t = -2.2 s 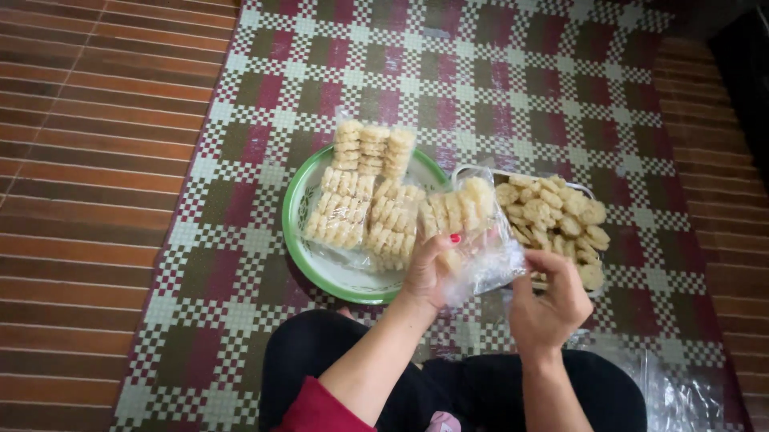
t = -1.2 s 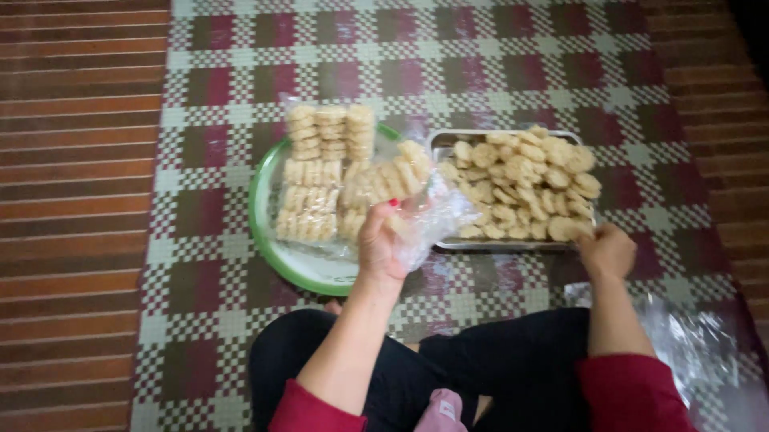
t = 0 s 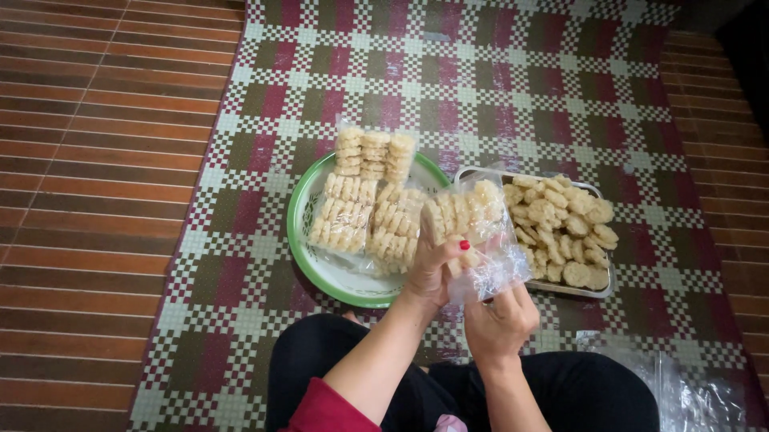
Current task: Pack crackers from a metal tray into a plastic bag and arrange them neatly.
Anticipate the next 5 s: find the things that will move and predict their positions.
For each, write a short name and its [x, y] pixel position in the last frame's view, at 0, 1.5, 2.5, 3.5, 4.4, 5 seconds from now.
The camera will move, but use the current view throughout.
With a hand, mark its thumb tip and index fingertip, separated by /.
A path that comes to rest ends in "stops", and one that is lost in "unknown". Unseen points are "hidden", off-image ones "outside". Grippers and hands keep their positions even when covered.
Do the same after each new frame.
clear plastic bag of crackers: [476, 234] [454, 213] [473, 230] [454, 220] [448, 218] [454, 223]
round rice cracker: [577, 275] [547, 253] [478, 248] hidden hidden hidden
round rice cracker: hidden hidden hidden [574, 224] [543, 227] [497, 267]
left hand: [464, 247]/[451, 194] [442, 221]/[443, 184] [464, 247]/[452, 187] [452, 221]/[467, 206] [440, 213]/[452, 198] [444, 249]/[443, 195]
right hand: [477, 281]/[484, 266] [554, 260]/[564, 258] [495, 278]/[496, 272] [567, 228]/[572, 215] [551, 233]/[556, 233] [501, 282]/[511, 278]

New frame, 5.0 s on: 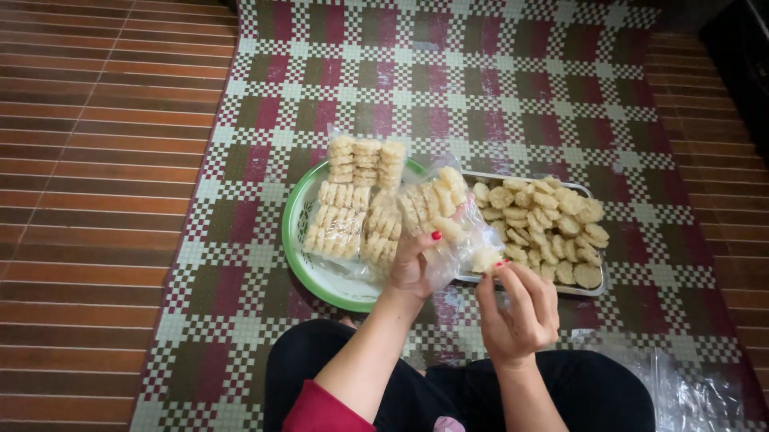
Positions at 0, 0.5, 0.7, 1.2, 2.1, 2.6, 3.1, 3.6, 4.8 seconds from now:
clear plastic bag of crackers: [445, 218] [453, 225] [464, 228] [463, 227] [440, 213] [435, 218] [433, 214] [438, 212] [476, 229]
round rice cracker: [485, 258] [479, 249] [480, 242] [476, 239] hidden hidden hidden hidden hidden
round rice cracker: hidden hidden hidden hidden hidden [548, 203] [557, 203] [496, 249] [510, 257]
left hand: [435, 243]/[433, 192] [444, 249]/[454, 189] [453, 252]/[451, 198] [446, 244]/[463, 206] [433, 213]/[434, 182] [421, 227]/[421, 200] [419, 217]/[427, 191] [427, 228]/[440, 196] [449, 248]/[462, 202]
right hand: [491, 273]/[499, 267] [487, 275]/[497, 270] [496, 275]/[501, 272] [503, 260]/[511, 248] [599, 235]/[602, 220] [537, 211]/[552, 201] [556, 208]/[564, 208] [500, 268]/[514, 260] [521, 286]/[531, 269]

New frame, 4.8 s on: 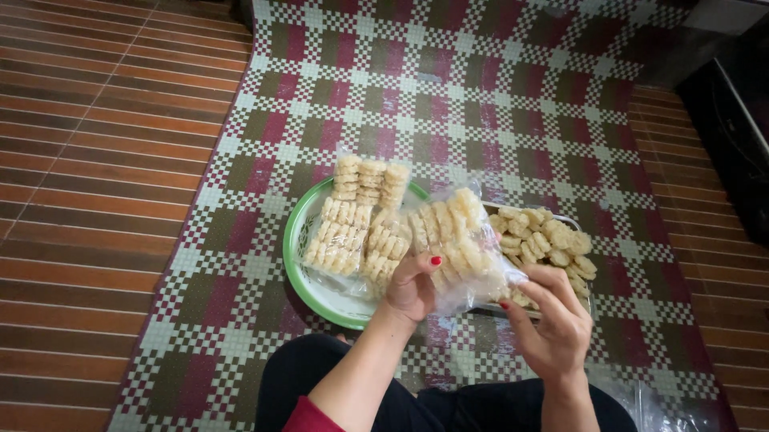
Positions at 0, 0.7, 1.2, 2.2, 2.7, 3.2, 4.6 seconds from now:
clear plastic bag of crackers: [461, 247] [469, 252] [475, 252] [482, 255] [507, 241] [465, 254] [468, 259]
left hand: [436, 265]/[449, 224] [447, 271]/[453, 219] [452, 265]/[474, 219] [456, 272]/[474, 235] [440, 242]/[471, 222] [437, 242]/[464, 239] [448, 263]/[468, 230]
right hand: [502, 302]/[511, 285] [508, 305]/[510, 296] [525, 304]/[530, 299] [532, 305]/[531, 269] [555, 229]/[549, 231] [510, 271]/[490, 255] [531, 303]/[516, 277]

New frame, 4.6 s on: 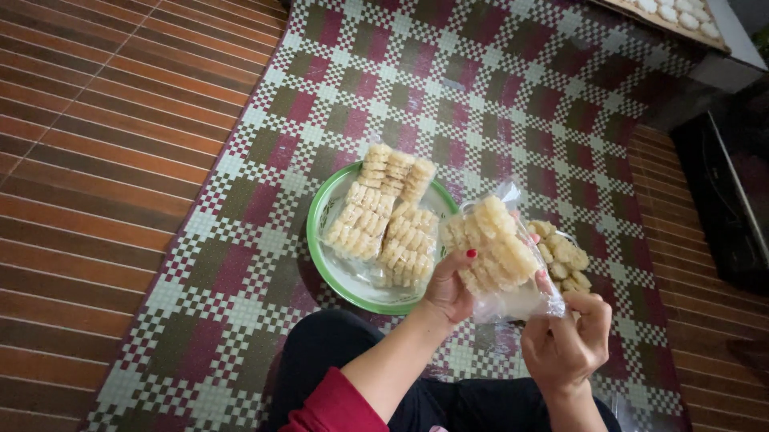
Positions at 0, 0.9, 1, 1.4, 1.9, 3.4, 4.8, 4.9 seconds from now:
clear plastic bag of crackers: [496, 254] [485, 254] [500, 250] [493, 250] [492, 244] [492, 251] [464, 235] [462, 233]
left hand: [477, 255]/[494, 229] [459, 245]/[471, 233] [474, 230]/[489, 218] [457, 233]/[467, 225] [450, 240]/[461, 242] [460, 223]/[479, 213] [453, 212]/[465, 198] [451, 210]/[462, 197]
right hand: [553, 302]/[545, 275] [541, 291]/[551, 272] [532, 290]/[551, 272] [545, 303]/[552, 288] [491, 274]/[504, 258] [503, 320]/[512, 303] [750, 341]/[679, 390] [702, 309]/[647, 322]

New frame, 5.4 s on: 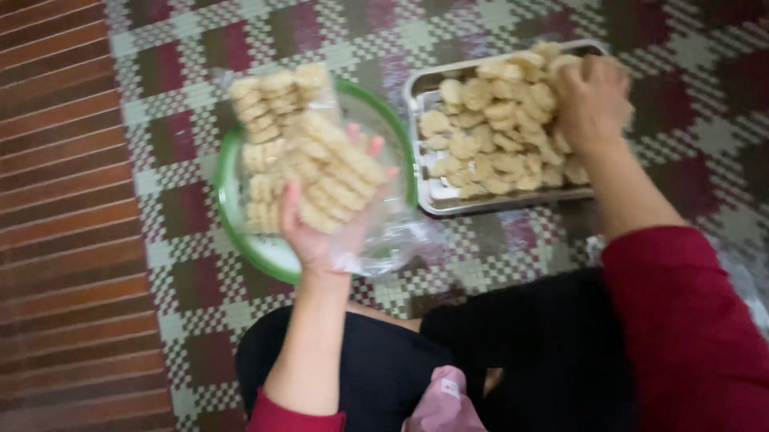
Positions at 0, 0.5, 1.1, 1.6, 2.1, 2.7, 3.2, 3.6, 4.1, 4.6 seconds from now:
clear plastic bag of crackers: [342, 182] [366, 198] [340, 237] [340, 238] [334, 240] [333, 249] [334, 240] [348, 237] [330, 222] [329, 204]
round rice cracker: [567, 70] [554, 188] [393, 298] [370, 272] [367, 268] [367, 281] [363, 281] [372, 295] [351, 284] [347, 272]
left hand: [292, 183]/[329, 124] [323, 195]/[340, 156] [307, 230]/[323, 184] [314, 222]/[341, 193] [293, 219]/[332, 187] [327, 239]/[351, 201] [333, 260]/[340, 193] [346, 269]/[355, 198] [318, 251]/[319, 179] [312, 234]/[305, 157]
right hand: [561, 86]/[566, 75] [577, 200]/[553, 153] [395, 310]/[390, 312] [359, 326]/[380, 319] [378, 328]/[365, 327] [374, 347]/[359, 355] [358, 329]/[366, 303] [379, 325]/[374, 315] [409, 326]/[430, 301] [559, 137]/[556, 98]

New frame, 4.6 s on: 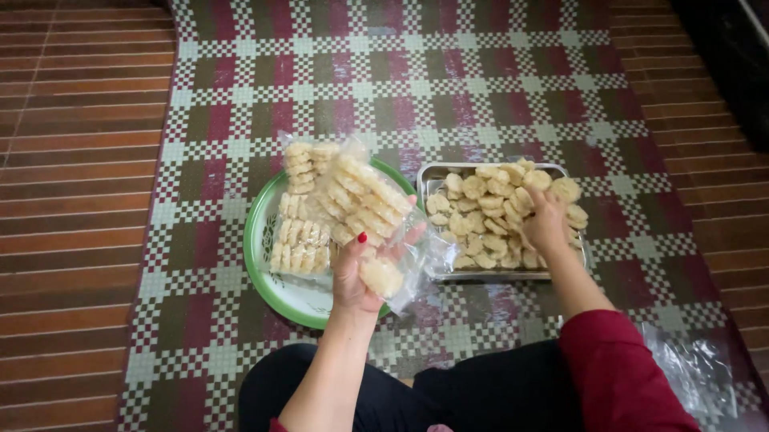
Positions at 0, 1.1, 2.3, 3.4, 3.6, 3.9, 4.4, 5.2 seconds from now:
clear plastic bag of crackers: [375, 218] [376, 236] [358, 222] [360, 222] [366, 231] [366, 230] [355, 232] [359, 220]
round rice cracker: [533, 211] [400, 287] [376, 269] [384, 267] hidden hidden hidden hidden
round rice cracker: hidden hidden [544, 217] [431, 285] [399, 281] [397, 257] hidden hidden
left hand: [365, 234]/[358, 184] [375, 260]/[374, 210] [353, 233]/[353, 185] [359, 244]/[380, 204] [365, 249]/[383, 206] [369, 248]/[384, 211] [347, 235]/[374, 201] [349, 229]/[348, 183]
right hand: [529, 217]/[527, 188] [422, 313]/[418, 292] [538, 219]/[544, 202] [449, 289]/[452, 293] [426, 291]/[418, 298] [411, 297]/[406, 285] [449, 293]/[436, 293] [522, 214]/[532, 209]

